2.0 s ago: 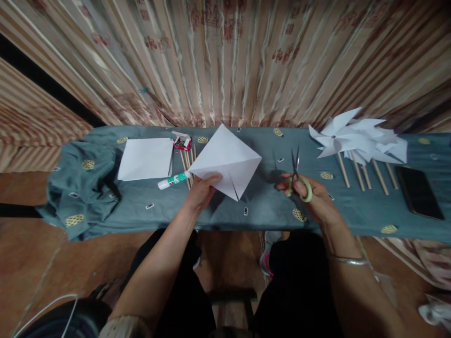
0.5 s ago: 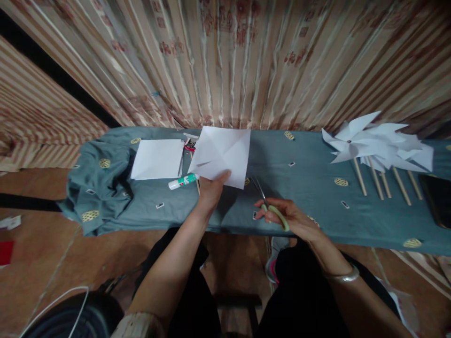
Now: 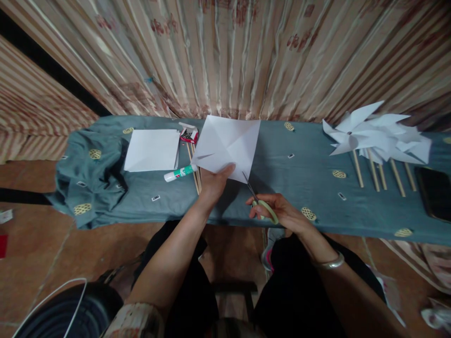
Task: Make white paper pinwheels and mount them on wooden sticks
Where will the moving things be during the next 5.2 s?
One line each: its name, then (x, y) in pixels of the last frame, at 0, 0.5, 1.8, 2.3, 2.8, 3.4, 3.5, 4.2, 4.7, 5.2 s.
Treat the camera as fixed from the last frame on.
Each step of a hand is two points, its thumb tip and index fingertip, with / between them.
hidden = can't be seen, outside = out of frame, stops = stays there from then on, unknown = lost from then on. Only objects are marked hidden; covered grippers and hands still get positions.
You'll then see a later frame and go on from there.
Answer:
creased white paper square with diagonal slits: (228, 147) (231, 150) (230, 149) (231, 148) (233, 150) (235, 152) (235, 153) (236, 154) (239, 155) (241, 158)
left hand: (236, 164)/(223, 148) (238, 166)/(224, 149) (235, 168)/(223, 154) (236, 168)/(226, 155) (238, 171)/(229, 157) (239, 172)/(232, 163) (239, 173)/(233, 164) (242, 175)/(233, 162) (244, 177)/(235, 166) (244, 178)/(236, 164)

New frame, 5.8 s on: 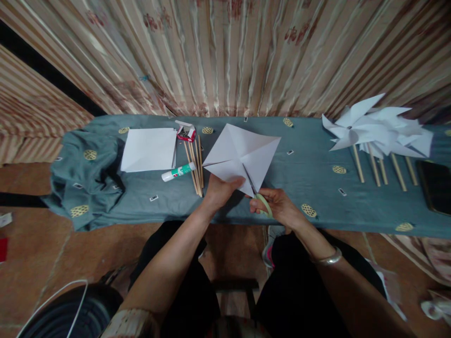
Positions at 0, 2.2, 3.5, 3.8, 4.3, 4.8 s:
creased white paper square with diagonal slits: (241, 157) (252, 176) (221, 140) (223, 140) stops
scissors with pale green handles: (255, 192) (286, 169) (265, 187) (254, 191) stops
left hand: (244, 179)/(235, 167) (239, 189)/(239, 179) (223, 155)/(217, 148) (225, 157)/(220, 148) (226, 159)/(223, 151) (227, 158)/(224, 150)
right hand: (246, 207)/(247, 204) (280, 172)/(275, 179) (266, 189)/(253, 193) (254, 199)/(243, 202) (250, 202)/(239, 202) (251, 201)/(241, 202)

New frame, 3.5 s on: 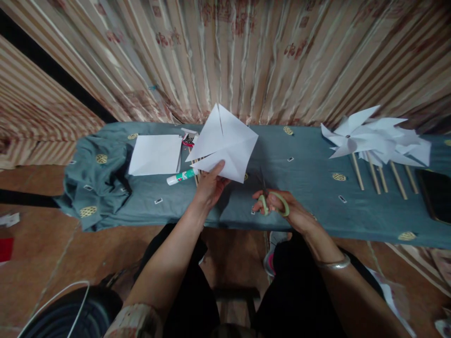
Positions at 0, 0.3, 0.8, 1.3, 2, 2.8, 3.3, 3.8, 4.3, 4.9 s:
creased white paper square with diagonal slits: (224, 146) (226, 147) (229, 148) (228, 147) (227, 148) (226, 147) (226, 148) (231, 152) (234, 153) (236, 154)
scissors with pale green handles: (266, 192) (255, 196) (253, 197) stops
left hand: (226, 161)/(220, 155) (228, 162)/(223, 154) (229, 164)/(226, 157) (229, 164)/(226, 156) (228, 164)/(224, 155) (227, 163)/(224, 157) (233, 170)/(226, 157) (239, 172)/(231, 160) (240, 173)/(232, 161) (242, 175)/(235, 166)
right hand: (266, 194)/(254, 198) (255, 203)/(244, 207) (250, 205)/(240, 207) (251, 205)/(242, 207) (249, 205)/(242, 205) (247, 210)/(242, 205) (246, 209)/(243, 206) (246, 208)/(241, 205) (246, 207)/(243, 204) (246, 204)/(243, 204)

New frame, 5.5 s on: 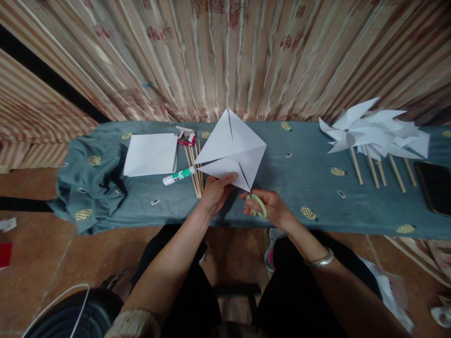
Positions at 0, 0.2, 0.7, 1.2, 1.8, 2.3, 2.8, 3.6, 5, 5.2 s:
creased white paper square with diagonal slits: (233, 152) (234, 152) (235, 153) (237, 155) (236, 156) (235, 156) (234, 157) (231, 161) (217, 152) (221, 152)
scissors with pale green handles: (250, 191) (250, 191) (251, 191) (251, 190) (251, 191) (251, 191) (251, 192) (292, 173) (256, 199) (253, 200)
left hand: (241, 175)/(233, 163) (241, 175)/(234, 165) (242, 177)/(235, 170) (243, 178)/(236, 172) (243, 178)/(236, 172) (243, 178)/(236, 172) (243, 179)/(236, 173) (226, 179)/(223, 167) (208, 156)/(206, 149) (212, 157)/(208, 148)
right hand: (242, 203)/(241, 203) (242, 203)/(242, 202) (242, 201)/(242, 203) (241, 200)/(242, 203) (241, 199)/(243, 204) (241, 199)/(241, 203) (241, 200)/(243, 204) (286, 178)/(277, 177) (252, 210)/(248, 209) (247, 211)/(245, 211)

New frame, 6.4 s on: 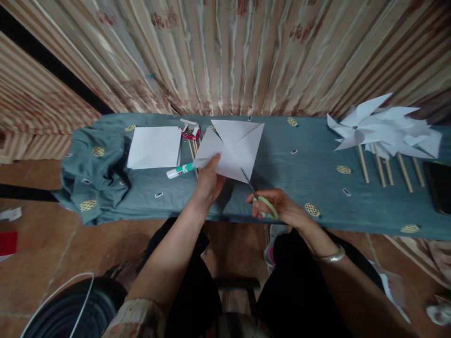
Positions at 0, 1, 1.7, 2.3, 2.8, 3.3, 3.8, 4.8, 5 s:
creased white paper square with diagonal slits: (230, 149) (229, 149) (235, 153) (238, 154) (239, 154) (239, 154) (243, 157) stops
left hand: (220, 155)/(219, 147) (231, 165)/(220, 145) (237, 169)/(225, 149) (238, 172)/(229, 153) (241, 173)/(231, 155) (240, 173)/(229, 154) (243, 176)/(235, 158) stops
right hand: (250, 206)/(248, 208) (248, 206)/(248, 206) (248, 203)/(249, 204) (249, 201)/(250, 202) (248, 206)/(250, 199) (250, 203)/(251, 201) (249, 205)/(248, 192) stops

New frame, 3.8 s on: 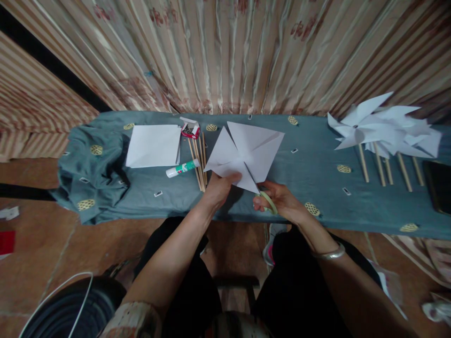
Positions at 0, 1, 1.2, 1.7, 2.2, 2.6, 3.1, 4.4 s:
creased white paper square with diagonal slits: (243, 156) (243, 159) (243, 158) (243, 158) (243, 157) (243, 157) (242, 156) (253, 167)
scissors with pale green handles: (259, 190) (259, 189) (260, 189) (259, 190) (259, 190) (258, 189) (259, 189) (291, 157)
left hand: (244, 175)/(235, 156) (244, 176)/(236, 159) (244, 177)/(236, 159) (243, 176)/(236, 160) (243, 175)/(236, 160) (243, 175)/(236, 158) (241, 173)/(234, 157) (238, 166)/(244, 154)
right hand: (249, 204)/(248, 191) (247, 202)/(247, 188) (248, 203)/(246, 188) (248, 203)/(245, 188) (248, 202)/(246, 191) (248, 202)/(246, 192) (251, 203)/(248, 190) (288, 160)/(287, 153)

